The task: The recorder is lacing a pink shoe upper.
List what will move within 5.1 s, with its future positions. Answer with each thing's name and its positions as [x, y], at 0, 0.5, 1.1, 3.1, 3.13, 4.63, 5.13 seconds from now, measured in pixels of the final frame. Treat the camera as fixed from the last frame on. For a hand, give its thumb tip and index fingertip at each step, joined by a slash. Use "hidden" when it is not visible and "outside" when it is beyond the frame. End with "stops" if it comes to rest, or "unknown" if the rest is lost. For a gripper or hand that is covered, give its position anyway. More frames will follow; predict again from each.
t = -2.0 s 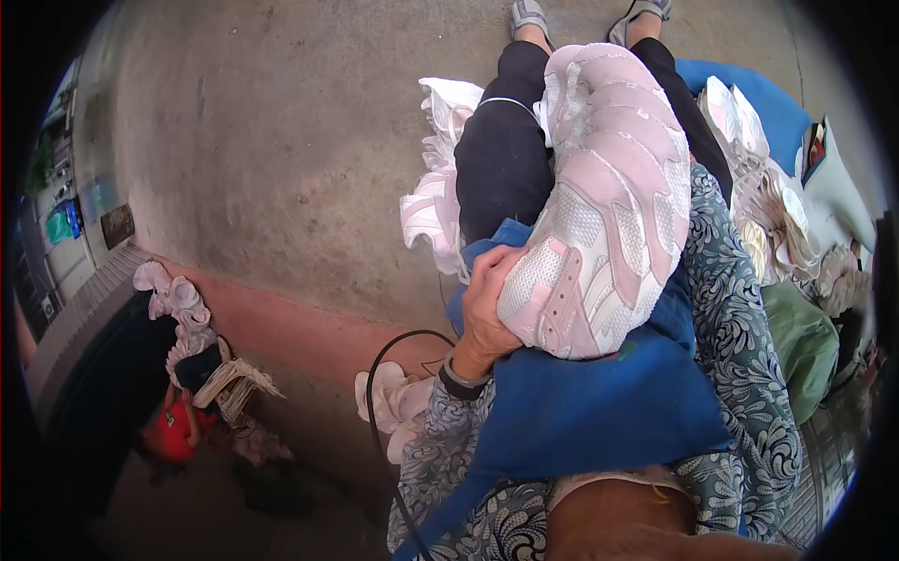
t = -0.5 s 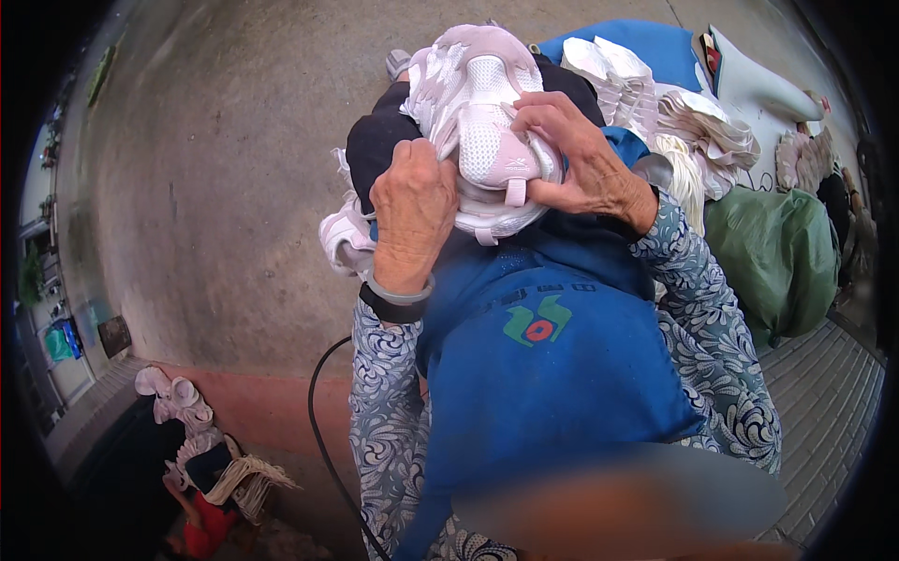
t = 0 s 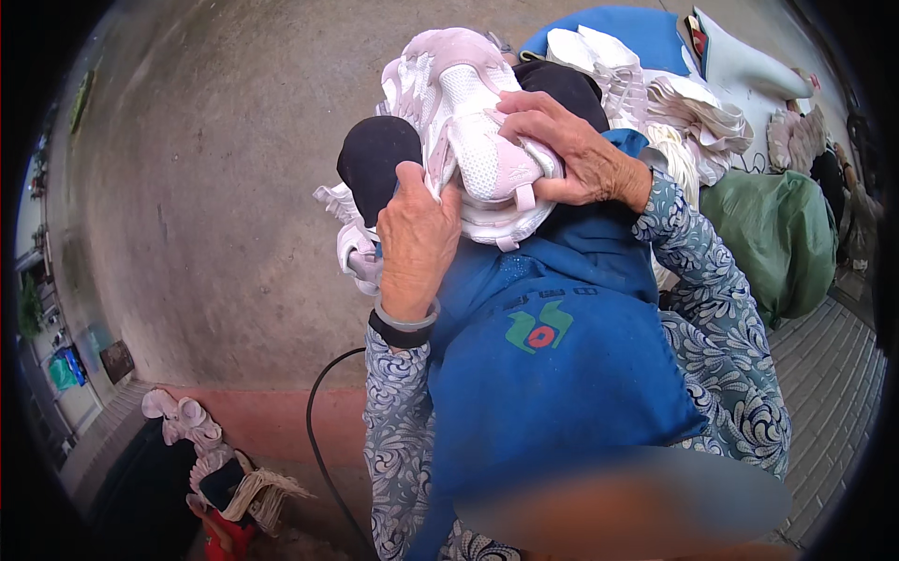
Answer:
stack of pink and white shoe uppers: [466, 133] [464, 142] [470, 132] [464, 125] [462, 124] [494, 117] [494, 117]
white shoelace: [431, 180] [410, 206] [416, 192] [439, 179] [438, 178] [412, 252] [480, 177]
left hand: [451, 177]/[424, 179] [421, 207]/[408, 200] [430, 189]/[414, 185] [457, 170]/[438, 181] [455, 169]/[437, 180] [215, 273]/[237, 247] [357, 210]/[352, 202]
right hand: [538, 185]/[507, 132] [531, 195]/[477, 159] [484, 194]/[466, 171] [490, 183]/[458, 152] [490, 181]/[458, 150] [525, 239]/[526, 238] [591, 122]/[595, 131]

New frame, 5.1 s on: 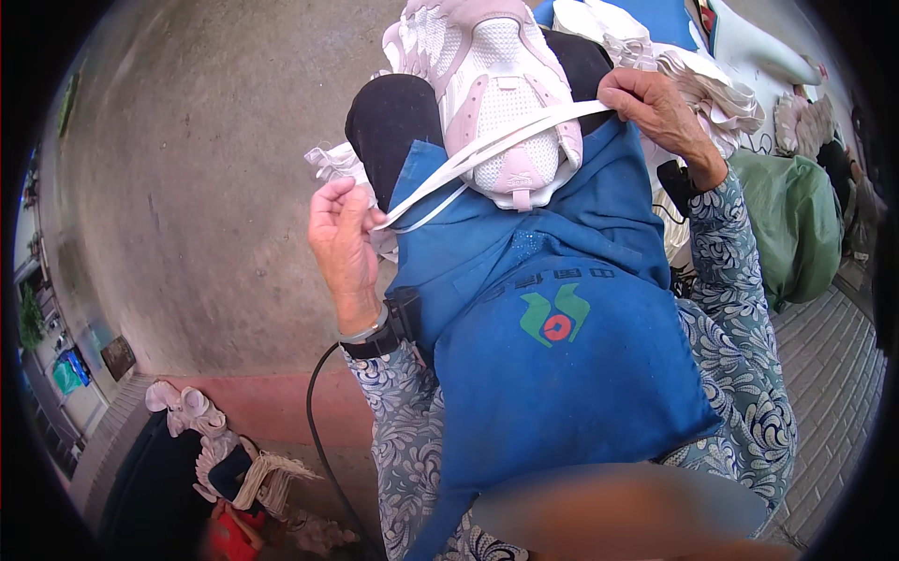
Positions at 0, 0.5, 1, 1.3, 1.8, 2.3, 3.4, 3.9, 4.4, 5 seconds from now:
white shoelace: [485, 149] [462, 185] [558, 122] [604, 133] [527, 140] [478, 157] [535, 143] stops
left hand: [348, 186]/[343, 178] [441, 217]/[416, 212] [449, 185]/[479, 172] [426, 187]/[459, 177] [479, 164]/[465, 144] [305, 184]/[305, 164] [516, 102]/[512, 95] stops
right hand: [607, 92]/[610, 102] [509, 196]/[501, 180] [493, 232]/[493, 219] [772, 75]/[734, 69] [589, 102]/[574, 87] [551, 95]/[554, 90] [547, 97]/[552, 93] [549, 99]/[554, 94] [543, 99]/[556, 95] [538, 101]/[544, 93]

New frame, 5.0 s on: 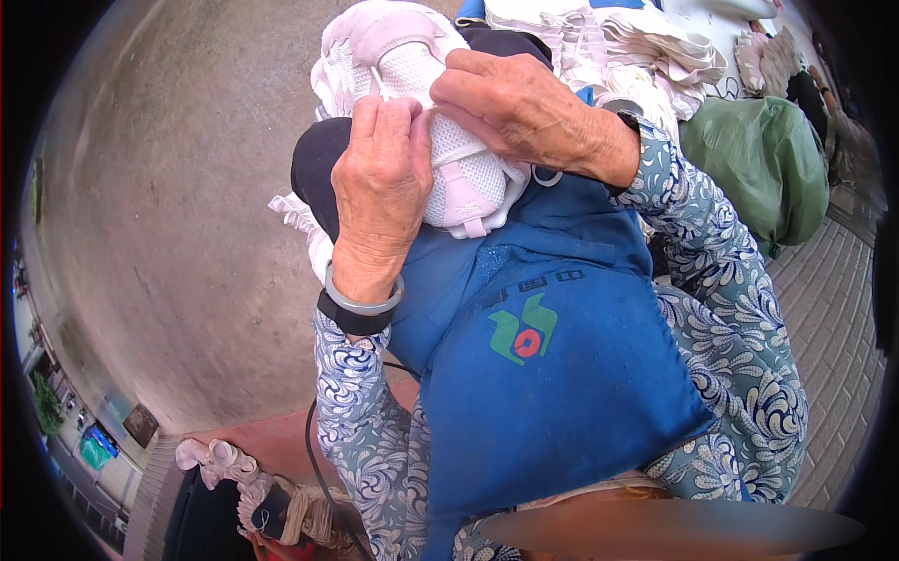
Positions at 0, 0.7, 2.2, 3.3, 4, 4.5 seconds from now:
white shoelace: [455, 154] [451, 156] [424, 173] [452, 120] [469, 125] [342, 164]
left hand: [428, 115]/[417, 108] [424, 132]/[400, 122] [386, 136]/[379, 142] [354, 163]/[347, 138] [420, 142]/[448, 120] [108, 453]/[109, 459]
right hand: [453, 107]/[458, 97] [460, 112]/[450, 97] [463, 130]/[452, 86] [470, 264]/[447, 271] [406, 137]/[391, 130] [505, 50]/[484, 30]

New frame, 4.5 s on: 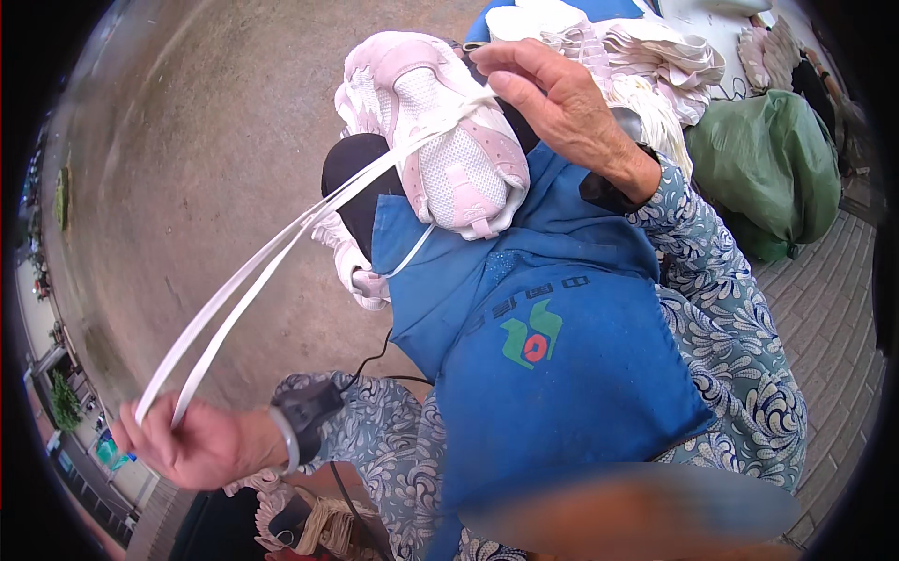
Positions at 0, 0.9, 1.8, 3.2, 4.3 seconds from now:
stack of pink and white shoe uppers: [438, 129] [432, 132] [404, 114] [432, 124] [444, 116]
white shoelace: [358, 189] [329, 258] [372, 158] [420, 140] [435, 120]
left hand: [131, 436]/[132, 441] [188, 532]/[194, 531] [403, 159]/[392, 151] [392, 155]/[392, 168] [385, 144]/[381, 140]
right hand: [499, 78]/[479, 59] [476, 153]/[461, 106] [432, 202]/[421, 146] [483, 139]/[486, 119] [506, 111]/[489, 93]

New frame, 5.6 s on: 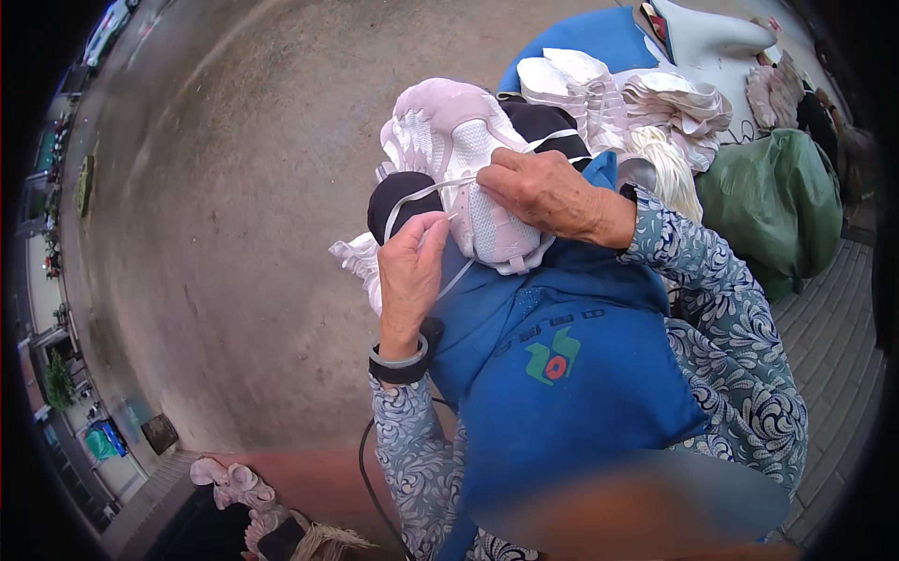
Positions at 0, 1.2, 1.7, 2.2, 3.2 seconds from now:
white shoelace: [447, 185] [476, 183] [472, 179] [462, 175] [499, 160]
left hand: [444, 220]/[444, 220] [455, 182]/[447, 185] [456, 179]/[446, 181] [474, 202]/[447, 165] [504, 180]/[495, 177]
right hand: [496, 191]/[501, 183] [518, 166]/[524, 162] [506, 167]/[518, 160] [510, 199]/[507, 166] [533, 182]/[522, 169]

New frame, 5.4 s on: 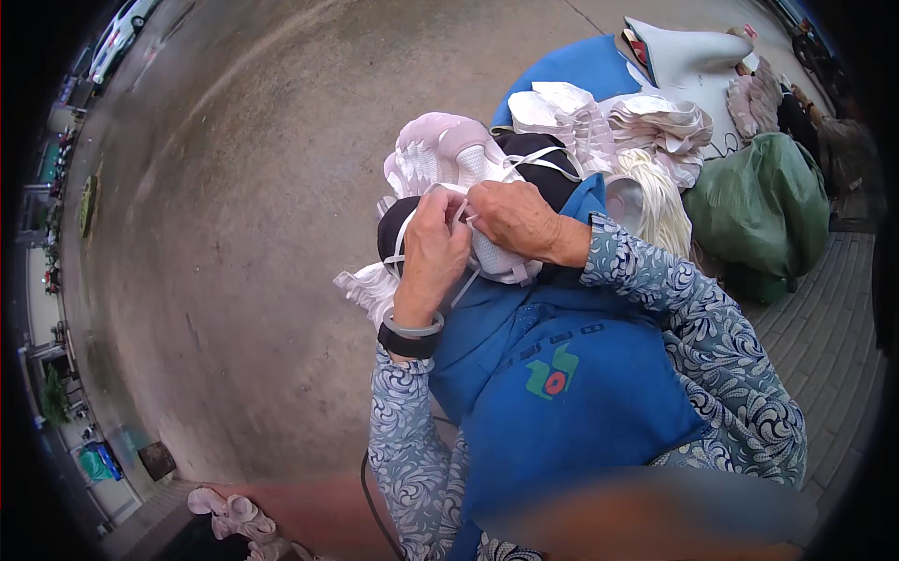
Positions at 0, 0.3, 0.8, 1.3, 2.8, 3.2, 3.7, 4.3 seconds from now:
stack of pink and white shoe uppers: [461, 180] [468, 199] [463, 188] [482, 204] [467, 199] [467, 199] [455, 205] [467, 206]
white shoelace: [464, 199] [461, 195] [452, 202] [461, 209] [565, 281] [550, 285] [554, 267] [479, 290]
left hand: [460, 220]/[457, 201] [496, 269]/[471, 233] [506, 269]/[472, 223] [538, 317]/[537, 312] [665, 392]/[658, 382] [453, 233]/[452, 240] [444, 207]/[441, 226] [468, 164]/[434, 168]
right hand: [471, 219]/[482, 206] [511, 268]/[526, 262] [485, 213]/[501, 202] [513, 209]/[525, 207] [504, 226]/[481, 252] [553, 300]/[552, 316] [593, 287]/[588, 306] [518, 329]/[517, 317]

